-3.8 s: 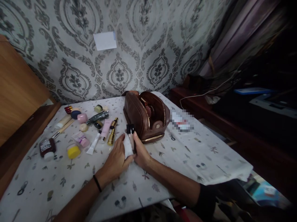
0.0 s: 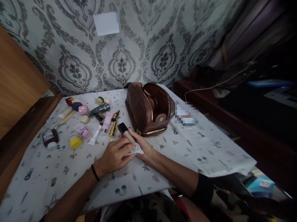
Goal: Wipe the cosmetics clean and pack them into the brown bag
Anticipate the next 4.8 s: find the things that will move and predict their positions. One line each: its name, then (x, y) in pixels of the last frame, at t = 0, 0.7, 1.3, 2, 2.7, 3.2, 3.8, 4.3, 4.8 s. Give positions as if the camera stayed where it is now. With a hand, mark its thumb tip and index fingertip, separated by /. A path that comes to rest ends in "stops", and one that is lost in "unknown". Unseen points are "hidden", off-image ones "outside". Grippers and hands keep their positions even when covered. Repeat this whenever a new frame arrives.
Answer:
white cleaning wipe: (135, 149) (131, 143) (118, 133) (119, 135) (110, 140) (113, 134) (118, 147) (123, 166) (135, 142)
beige foundation bottle with black cap: (127, 135) (127, 134) (128, 138) (128, 136) (126, 144) (126, 137) (130, 130) (127, 141) (153, 121)
left hand: (134, 150)/(135, 148) (131, 144)/(131, 143) (120, 133)/(120, 131) (121, 134)/(121, 133) (115, 127)/(113, 131) (114, 126)/(115, 129) (119, 148)/(121, 144) (125, 153)/(125, 152) (139, 133)/(137, 128)
right hand: (126, 128)/(125, 135) (127, 128)/(127, 134) (126, 129)/(126, 132) (126, 129)/(127, 131) (121, 141)/(119, 138) (126, 131)/(122, 131) (133, 125)/(132, 125) (128, 144)/(126, 131) (150, 127)/(152, 110)

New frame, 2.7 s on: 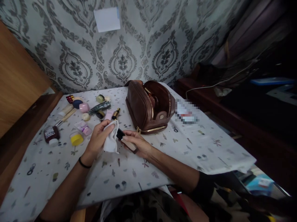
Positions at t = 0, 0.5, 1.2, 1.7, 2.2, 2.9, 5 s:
white cleaning wipe: (111, 137) (113, 131) (119, 144) (124, 162) (136, 139) (131, 139) (159, 130)
beige foundation bottle with black cap: (127, 141) (127, 134) (131, 127) (127, 138) (154, 118) (161, 99) hidden
left hand: (116, 124)/(113, 128) (115, 124)/(116, 126) (120, 144)/(121, 141) (125, 150)/(125, 149) (140, 130)/(138, 126) (132, 132)/(131, 134) (151, 127)/(151, 127)
right hand: (122, 138)/(120, 135) (126, 128)/(122, 128) (134, 122)/(132, 123) (128, 140)/(126, 128) (150, 123)/(153, 107) (163, 104)/(157, 98) unknown

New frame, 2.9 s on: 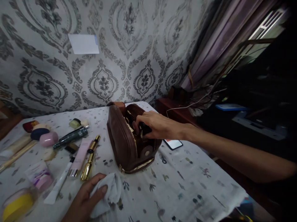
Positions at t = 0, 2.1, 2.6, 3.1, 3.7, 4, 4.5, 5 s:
white cleaning wipe: (108, 192) (144, 168) (145, 168) (142, 197) (143, 200) (124, 191) (64, 162) (65, 161)
left hand: (109, 182)/(110, 178) (135, 165)/(134, 164) (134, 166)/(136, 161) (138, 201)/(142, 186) (137, 203)/(141, 194) (119, 192)/(120, 187) (57, 158)/(60, 156) (64, 159)/(64, 154)

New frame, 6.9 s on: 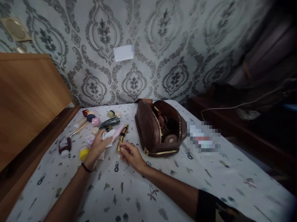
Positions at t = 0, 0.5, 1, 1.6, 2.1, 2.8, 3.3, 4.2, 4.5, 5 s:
white cleaning wipe: (108, 138) (115, 145) (118, 144) (111, 138) (112, 138) (105, 137) (96, 134) (64, 135) (116, 145) (121, 152)
pink cosmetic tube: (116, 134) (130, 134) (129, 136) (116, 154) (116, 158) (116, 146) (105, 148) stops
dark red bottle with white cap: (65, 146) (65, 146) (65, 146) (65, 146) (65, 146) (65, 146) (65, 146) hidden hidden (120, 165)
left hand: (113, 136)/(109, 135) (123, 144)/(116, 141) (125, 142)/(118, 141) (118, 137)/(112, 131) (117, 136)/(116, 139) (106, 133)/(106, 133) (97, 131)/(96, 129) (76, 134)/(71, 132) (121, 142)/(117, 131) (124, 145)/(118, 147)
right hand: (119, 149)/(118, 146) (121, 142)/(117, 142) (121, 144)/(121, 144) (116, 160)/(114, 154) (118, 151)/(118, 153) (123, 143)/(124, 138) (122, 145)/(123, 137) (119, 151)/(119, 147) (131, 145)/(123, 138) (122, 162)/(116, 147)

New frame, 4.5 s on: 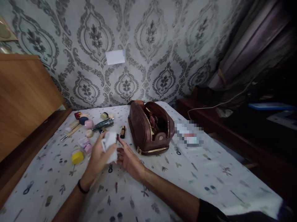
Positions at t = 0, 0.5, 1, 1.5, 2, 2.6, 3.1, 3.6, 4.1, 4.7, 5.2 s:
white cleaning wipe: (110, 146) (114, 152) (107, 148) (105, 148) (107, 150) (110, 148) (110, 148) (114, 146) (110, 145) (106, 147) (115, 139)
dark red bottle with white cap: hidden (115, 165) (118, 157) (114, 158) (121, 153) (119, 158) (117, 157) (121, 150) (118, 150) (115, 155) (120, 149)
left hand: (115, 142)/(110, 132) (117, 145)/(112, 147) (109, 138)/(109, 141) (108, 139)/(107, 141) (113, 143)/(113, 143) (109, 140)/(107, 140) (108, 139)/(107, 138) (117, 146)/(109, 132) (111, 141)/(110, 133) (109, 140)/(108, 138) (113, 143)/(118, 139)
right hand: (124, 144)/(117, 139) (115, 161)/(110, 148) (118, 153)/(113, 147) (113, 162)/(113, 150) (115, 160)/(119, 150) (120, 151)/(116, 147) (118, 153)/(115, 148) (121, 149)/(120, 144) (115, 158)/(118, 150) (113, 164)/(113, 154) (117, 156)/(120, 148)

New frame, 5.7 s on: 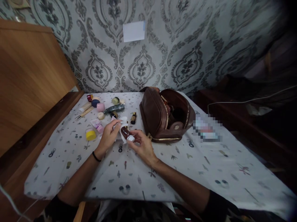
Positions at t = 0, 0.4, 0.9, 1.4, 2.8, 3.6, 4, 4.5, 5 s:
white cleaning wipe: (122, 123) (128, 131) (119, 129) (121, 129) (124, 125) (116, 139) (129, 126) (130, 127) (122, 140)
dark red bottle with white cap: (127, 134) (131, 136) (129, 134) (129, 134) (129, 135) (126, 134) (131, 135) (133, 133) (130, 135)
left hand: (121, 123)/(124, 123) (129, 131)/(132, 129) (123, 126)/(122, 125) (125, 127)/(124, 127) (126, 127)/(129, 129) (120, 125)/(120, 132) (129, 133)/(134, 130) (131, 134)/(135, 129) (124, 126)/(124, 132)
right hand: (127, 140)/(129, 133) (128, 140)/(133, 128) (127, 139)/(131, 133) (129, 139)/(133, 136) (129, 140)/(129, 134) (129, 140)/(128, 135) (130, 139)/(130, 135) (131, 135)/(135, 134) (130, 138)/(132, 133)

